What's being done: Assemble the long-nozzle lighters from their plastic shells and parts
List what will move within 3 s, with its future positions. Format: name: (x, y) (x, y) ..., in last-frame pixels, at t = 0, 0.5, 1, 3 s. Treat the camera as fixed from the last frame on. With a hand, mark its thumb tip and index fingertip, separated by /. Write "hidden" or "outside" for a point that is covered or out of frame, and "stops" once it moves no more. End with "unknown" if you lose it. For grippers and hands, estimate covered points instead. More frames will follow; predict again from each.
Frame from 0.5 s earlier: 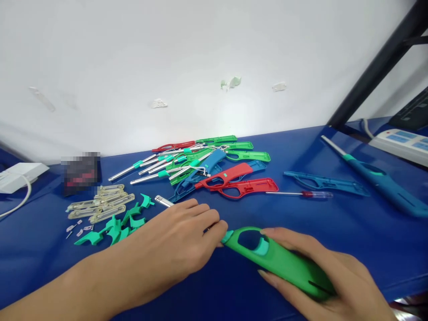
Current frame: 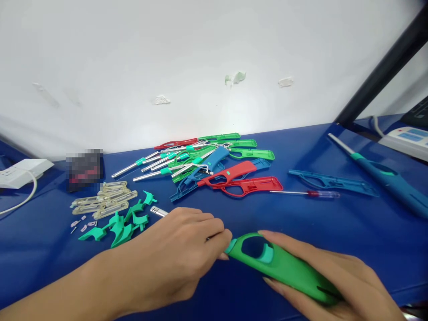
green long-nozzle lighter: (251, 251) (247, 260) (245, 250) (200, 273)
left hand: (209, 242)/(220, 254) (210, 257)/(220, 280) (222, 250)/(222, 265) unknown
right hand: (278, 276)/(265, 239) (279, 286)/(271, 242) (274, 279)/(259, 245) (269, 278)/(260, 235)

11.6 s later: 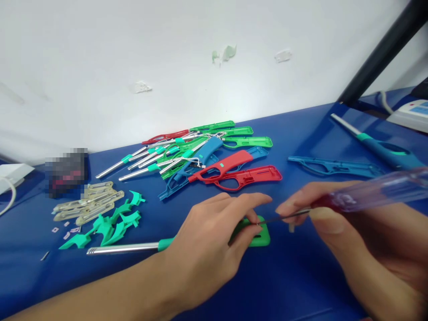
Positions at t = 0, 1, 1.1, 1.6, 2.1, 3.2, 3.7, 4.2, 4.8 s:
green long-nozzle lighter: (184, 243) (186, 240) (186, 240) (188, 239) (189, 235) (185, 236) stops
screwdriver with clear purple and red handle: (341, 202) (337, 204) (337, 204) (337, 210) hidden (338, 210) (321, 215) (309, 212) (286, 206)
left hand: (256, 225)/(271, 203) (259, 224)/(277, 215) (259, 225)/(277, 215) (263, 226)/(280, 217) (270, 237)/(298, 212) (262, 229)/(282, 214) (269, 231)/(281, 233) (264, 224)/(279, 239) (267, 228)/(279, 244)
right hand: (297, 216)/(287, 207) (300, 213)/(292, 214) (299, 213)/(291, 214) (304, 218)/(295, 216) unknown

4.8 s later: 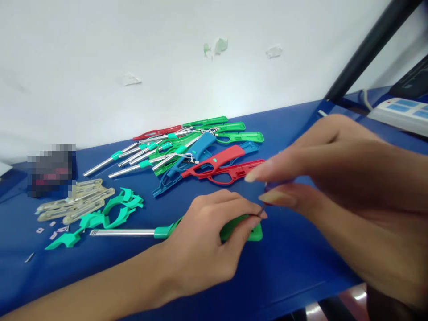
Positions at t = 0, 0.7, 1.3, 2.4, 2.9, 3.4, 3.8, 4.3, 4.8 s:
green long-nozzle lighter: (176, 229) (178, 228) (178, 229) (177, 228) (178, 228) (179, 229) (184, 228) (183, 225) (81, 268)
screwdriver with clear purple and red handle: (270, 192) (268, 197) (272, 202) (276, 206) (274, 207) (278, 215) (280, 218) stops
left hand: (256, 218)/(268, 232) (254, 222)/(264, 230) (232, 230)/(262, 222) (233, 233)/(258, 232) (231, 235)/(261, 227) (268, 245)/(259, 216) (267, 241)/(255, 222) (269, 252)/(252, 238) unknown
right hand: (267, 179)/(261, 172) (251, 194)/(241, 173) unknown

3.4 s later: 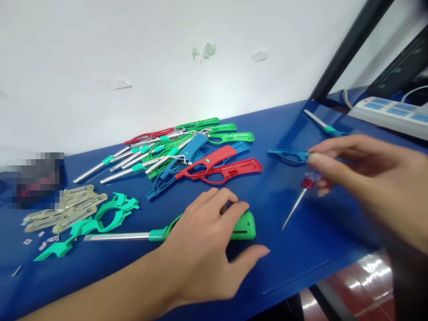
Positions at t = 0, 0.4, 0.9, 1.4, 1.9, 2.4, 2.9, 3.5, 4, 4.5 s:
green long-nozzle lighter: (174, 230) (179, 229) (178, 226) (74, 270) hidden hidden hidden hidden (188, 187) (198, 185)
left hand: (260, 240)/(251, 213) (259, 236)/(248, 219) (261, 246)/(246, 235) unknown

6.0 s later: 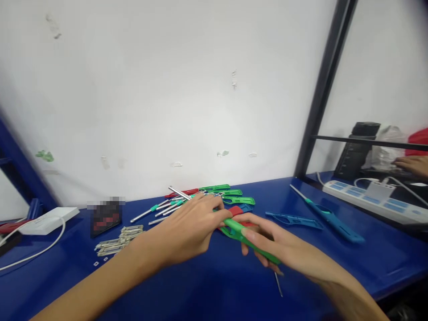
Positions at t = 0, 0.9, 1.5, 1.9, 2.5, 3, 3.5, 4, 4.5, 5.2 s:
green long-nozzle lighter: (227, 226) (220, 222) (233, 204) (235, 208) (234, 209) (232, 210) (231, 211) (294, 186) (324, 212) (314, 205)
left hand: (214, 220)/(229, 222) (230, 225)/(229, 231) (245, 212)/(240, 229) (237, 203)/(235, 217) (239, 194)/(231, 194) (236, 192)/(229, 194) (232, 192)/(231, 198) (245, 226)/(252, 234) (254, 261)/(260, 275) (252, 266)/(262, 282)
right hand: (240, 227)/(229, 222) (240, 236)/(231, 231) (253, 212)/(254, 236) (255, 216)/(248, 230) (259, 217)/(246, 236) (258, 218)/(240, 236) (261, 218)/(240, 234) (304, 195)/(310, 215) (331, 216)/(335, 214) (290, 219)/(288, 211)

